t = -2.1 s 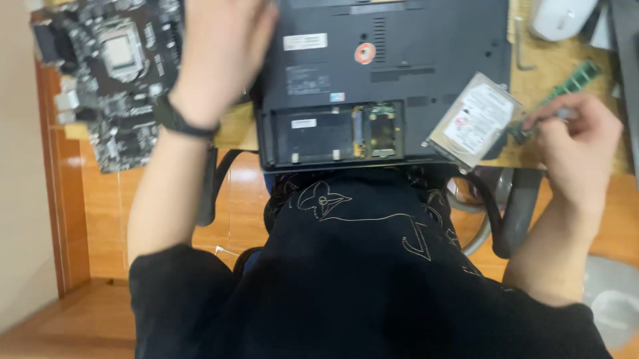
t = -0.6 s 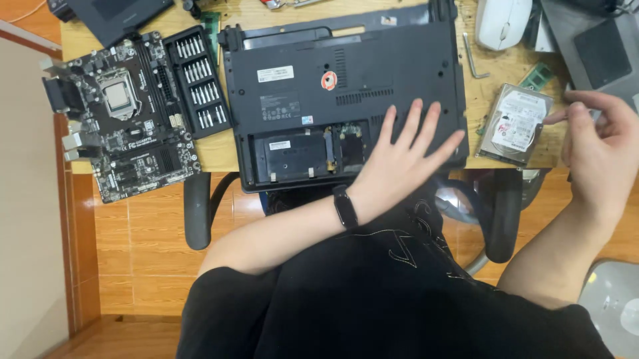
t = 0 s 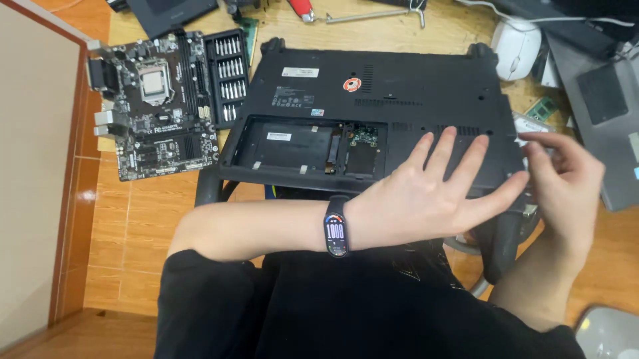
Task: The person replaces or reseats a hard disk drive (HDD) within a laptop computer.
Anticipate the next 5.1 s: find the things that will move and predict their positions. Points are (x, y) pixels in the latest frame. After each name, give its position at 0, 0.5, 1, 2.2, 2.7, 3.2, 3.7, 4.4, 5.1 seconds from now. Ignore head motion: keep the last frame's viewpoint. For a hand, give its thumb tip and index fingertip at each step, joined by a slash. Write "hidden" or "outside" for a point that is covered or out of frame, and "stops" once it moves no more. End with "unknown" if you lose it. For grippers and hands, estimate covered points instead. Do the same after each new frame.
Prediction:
black laptop base with green motherboard: (371, 118) hidden hidden (371, 113) (367, 119) (384, 112) (394, 122) (386, 119) (386, 119)
silver hard disk drive with white label: (529, 130) (529, 130) (529, 130) (529, 130) (529, 130) (529, 130) (529, 130) (532, 147) (561, 138)
silver precision screwdriver: (531, 148) (471, 150) (444, 171) (571, 208) (588, 207) (576, 213) (574, 201) (572, 196) (608, 198)
right hand: (533, 149)/(529, 138) (455, 149)/(446, 140) (428, 148)/(416, 119) (590, 178)/(575, 178) (582, 181)/(577, 158) (568, 189)/(562, 158) (566, 174)/(562, 150) (561, 173)/(551, 149) (603, 173)/(600, 151)

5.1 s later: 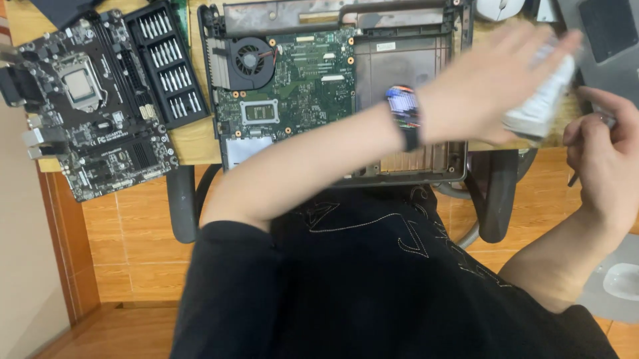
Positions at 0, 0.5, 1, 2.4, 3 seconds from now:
silver hard disk drive with white label: (539, 90) (394, 75) stops
silver precision screwdriver: (591, 148) (576, 102) (510, 88) (474, 102) (482, 112)
left hand: (510, 135)/(566, 33) (388, 122)/(403, 33) (395, 118)/(409, 41) (382, 120)/(393, 110) (404, 146)/(410, 129)
right hand: (586, 121)/(583, 96) (563, 93)/(578, 74) (477, 86)/(486, 76) (530, 78)/(482, 97) (530, 96)/(488, 117)

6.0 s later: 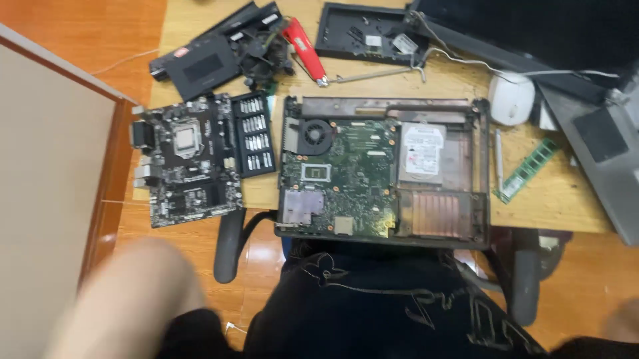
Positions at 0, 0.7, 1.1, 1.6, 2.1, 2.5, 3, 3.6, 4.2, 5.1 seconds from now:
silver hard disk drive with white label: (422, 154) (421, 157) (421, 156) (420, 160) (417, 160) (417, 160) (418, 161) stops
silver precision screwdriver: (498, 160) (498, 160) (492, 163) (510, 124) (474, 118) (462, 121) (459, 118) (459, 116) hidden hidden
left hand: (245, 329)/(240, 278) (417, 191)/(426, 132) (422, 189)/(429, 127) (421, 191)/(425, 137) (418, 192)/(422, 139) (419, 192)/(422, 138) (419, 192)/(421, 138) (437, 158)/(434, 110) (492, 111)/(493, 101) (488, 114)/(490, 112)
right hand: (635, 166)/(613, 159) (522, 163)/(532, 161) (486, 168)/(499, 162) (504, 129)/(507, 125) (469, 120)/(476, 119) (458, 124)/(465, 120) (455, 125)/(463, 116) (454, 125)/(452, 118) (449, 124)/(461, 110) (449, 132)/(449, 118)

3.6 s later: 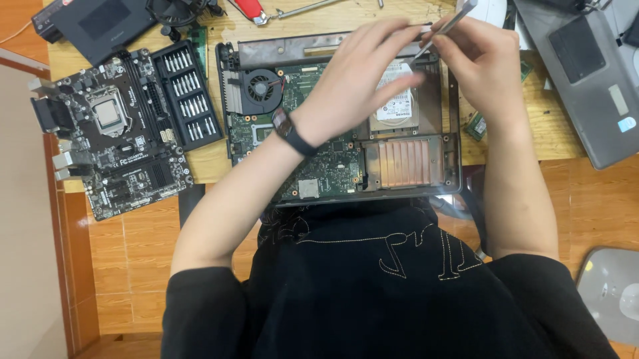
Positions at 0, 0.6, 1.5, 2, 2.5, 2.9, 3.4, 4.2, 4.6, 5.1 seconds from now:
left hand: (417, 90)/(412, 24) (486, 19)/(486, 4) (480, 24)/(482, 21) (477, 28)/(479, 18) (473, 26)/(473, 17) (472, 27)/(475, 18) (473, 25)/(478, 14) (471, 25)/(474, 14) (468, 31)/(469, 18) (469, 25)/(466, 23)
right hand: (437, 42)/(434, 34) (430, 42)/(445, 21) (430, 53)/(430, 34) (428, 47)/(444, 11) (429, 46)/(443, 9) (434, 49)/(442, 21) (434, 48)/(441, 9) (431, 45)/(442, 6) (430, 53)/(436, 16) (421, 56)/(439, 8)

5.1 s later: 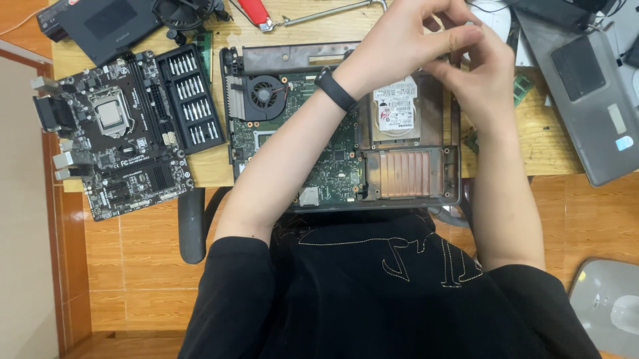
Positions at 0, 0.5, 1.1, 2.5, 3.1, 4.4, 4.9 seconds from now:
silver precision screwdriver: (451, 46) (452, 42) (467, 37) (460, 31) (457, 28) (455, 36) (460, 28)
left hand: (474, 36)/(471, 34) (478, 36)/(472, 27) (432, 35)/(435, 31) (400, 51)/(402, 44) (372, 41)/(367, 33) (372, 40)/(370, 20) (375, 203)/(423, 184)
right hand: (425, 64)/(444, 17) (435, 58)/(441, 33) (450, 51)/(450, 36) (444, 48)/(447, 33) (448, 45)/(446, 31) (448, 50)/(448, 35) (445, 52)/(450, 27)

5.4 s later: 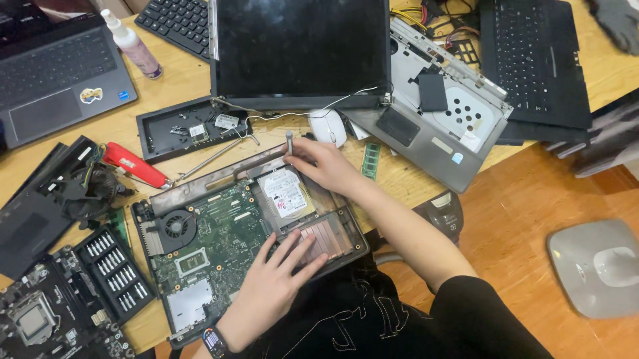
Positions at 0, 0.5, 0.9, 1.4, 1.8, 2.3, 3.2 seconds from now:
left hand: (300, 284)/(325, 254) (285, 142)/(274, 113) (287, 139)/(287, 129) (283, 139)/(285, 131) (284, 142)/(287, 133) stops

